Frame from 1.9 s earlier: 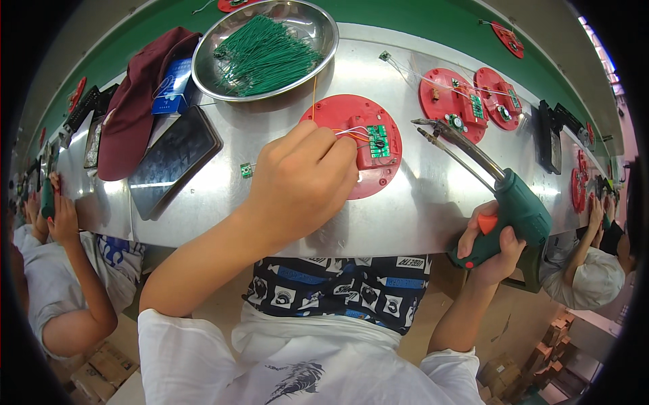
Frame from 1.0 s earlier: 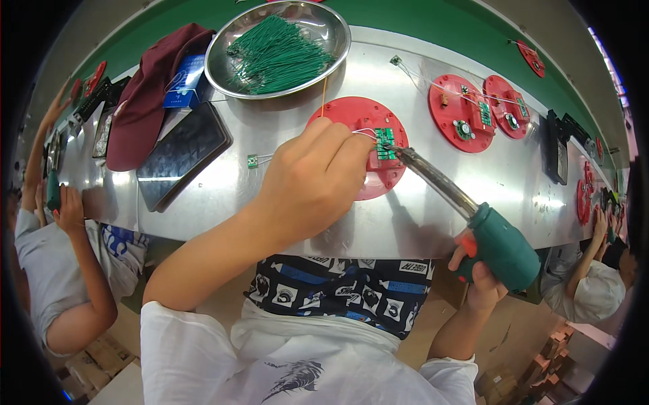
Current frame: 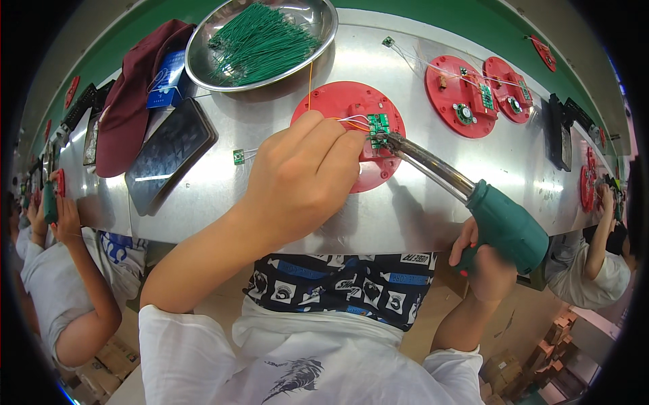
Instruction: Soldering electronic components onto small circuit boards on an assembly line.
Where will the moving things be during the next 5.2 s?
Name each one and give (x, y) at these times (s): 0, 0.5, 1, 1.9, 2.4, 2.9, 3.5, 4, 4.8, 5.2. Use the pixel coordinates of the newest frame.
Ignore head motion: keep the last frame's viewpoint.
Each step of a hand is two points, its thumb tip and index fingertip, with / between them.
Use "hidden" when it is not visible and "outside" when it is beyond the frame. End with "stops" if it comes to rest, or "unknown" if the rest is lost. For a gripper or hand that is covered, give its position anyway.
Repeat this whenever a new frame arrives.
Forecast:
green soldering gun: (501, 219) (521, 207) (527, 200) (526, 198) (530, 192) (543, 198) (554, 213) (562, 226) (566, 234) (562, 236)
red disc with circuit board: (349, 136) (349, 136) (349, 136) (349, 136) (349, 136) (349, 136) (343, 150) (413, 107) outside outside
red disc with circuit board: outside outside outside outside outside outside outside outside outside (522, 70)
left hand: (344, 153)/(353, 141) (343, 152)/(352, 140) (343, 151)/(351, 142) (347, 146)/(354, 137) (342, 147)/(348, 138) (335, 144)/(329, 131) (355, 151)/(364, 135) (400, 81)/(411, 66) (508, 0)/outside (507, 57)/(499, 46)
right hand: (484, 253)/(480, 206) (511, 239)/(494, 200) (516, 232)/(493, 202) (518, 229)/(495, 201) (521, 219)/(500, 192) (536, 219)/(508, 202) (543, 224)/(527, 202) (552, 235)/(542, 211) (557, 233)/(543, 210) (555, 236)/(542, 217)

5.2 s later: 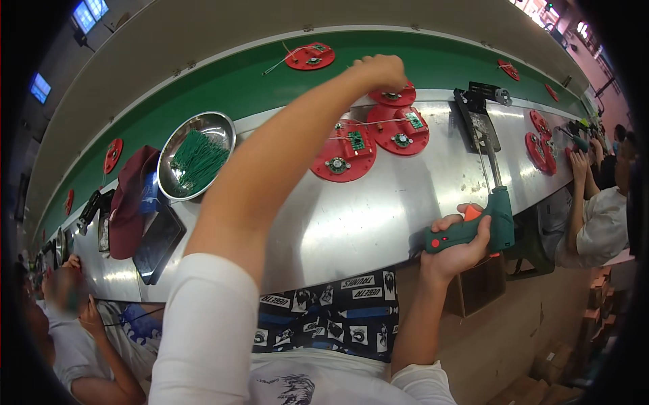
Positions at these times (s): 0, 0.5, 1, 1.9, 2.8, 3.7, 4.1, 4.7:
green soldering gun: (499, 214) (496, 204) (497, 197) (493, 195) (385, 274) (380, 253) (395, 260) (385, 269)
red disc with circuit board: (392, 91) (336, 130) (253, 231) (258, 226) stops
left hand: (396, 82)/(390, 76) (359, 103)/(358, 100) (247, 209)/(248, 205) (207, 159)/(205, 158) (252, 234)/(249, 228) stops
right hand: (490, 219)/(467, 208) (488, 208)/(466, 199) (487, 199)/(466, 194) (484, 200)/(464, 195) (365, 298)/(367, 266) (366, 285)/(365, 250) (377, 293)/(375, 251) (370, 304)/(369, 254)

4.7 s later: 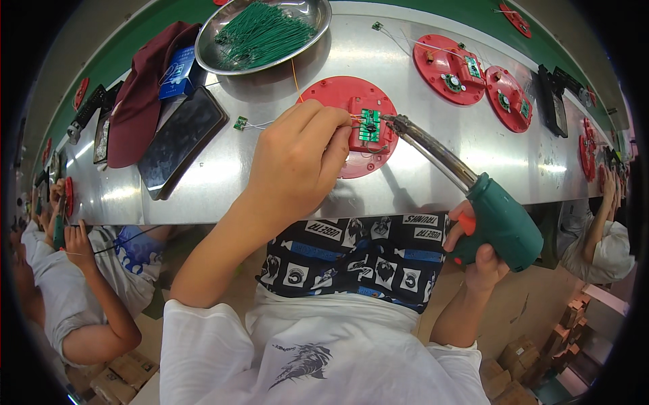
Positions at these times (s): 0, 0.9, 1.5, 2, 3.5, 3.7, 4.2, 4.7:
green soldering gun: (500, 213) (499, 204) (513, 204) (544, 147) (549, 148) (547, 147) (555, 163) (562, 173)
red disc with circuit board: (347, 127) (347, 127) (347, 127) (347, 127) (347, 127) (347, 127) (347, 127) (400, 5)
left hand: (343, 130)/(345, 122) (342, 131)/(347, 123) (343, 133)/(347, 122) (342, 137)/(346, 126) (519, 371)/(525, 362) (509, 379)/(517, 367) (472, 269)/(488, 242) (402, 13)/outside
right hand: (486, 250)/(473, 192) (480, 245)/(473, 202) (502, 240)/(488, 193) (545, 167)/(513, 148) (550, 161)/(524, 147) (548, 162)/(523, 147) (554, 177)/(532, 155) (556, 180)/(540, 161)

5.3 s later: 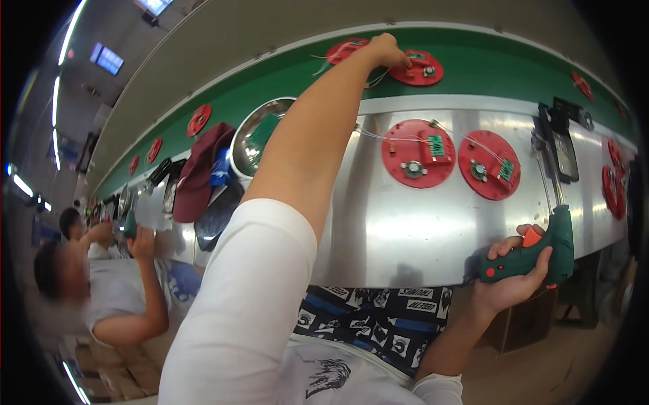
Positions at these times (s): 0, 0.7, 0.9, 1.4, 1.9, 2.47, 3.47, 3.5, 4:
green soldering gun: (560, 235) (562, 225) (561, 225) (557, 221) (557, 217) (556, 218) (439, 281) (439, 280) (439, 264)
red disc with circuit board: (416, 68) (334, 214) (326, 216) stops
thin green wire: hidden hidden hidden hidden (268, 117) (253, 109) (325, 216) stops
left hand: (406, 63)/(394, 59) (324, 205)/(324, 192) (308, 183)/(317, 159) (272, 129)/(271, 125) (264, 115)/(269, 112) (251, 112)/(253, 108) (321, 222)/(317, 218) stops
right hand: (550, 248)/(530, 225) (553, 231)/(535, 215) (555, 232)/(536, 217) (550, 228)/(530, 215) (552, 227)/(533, 212) (550, 228)/(531, 212) (415, 304)/(426, 267) (415, 302)/(423, 270) (419, 292)/(422, 263)

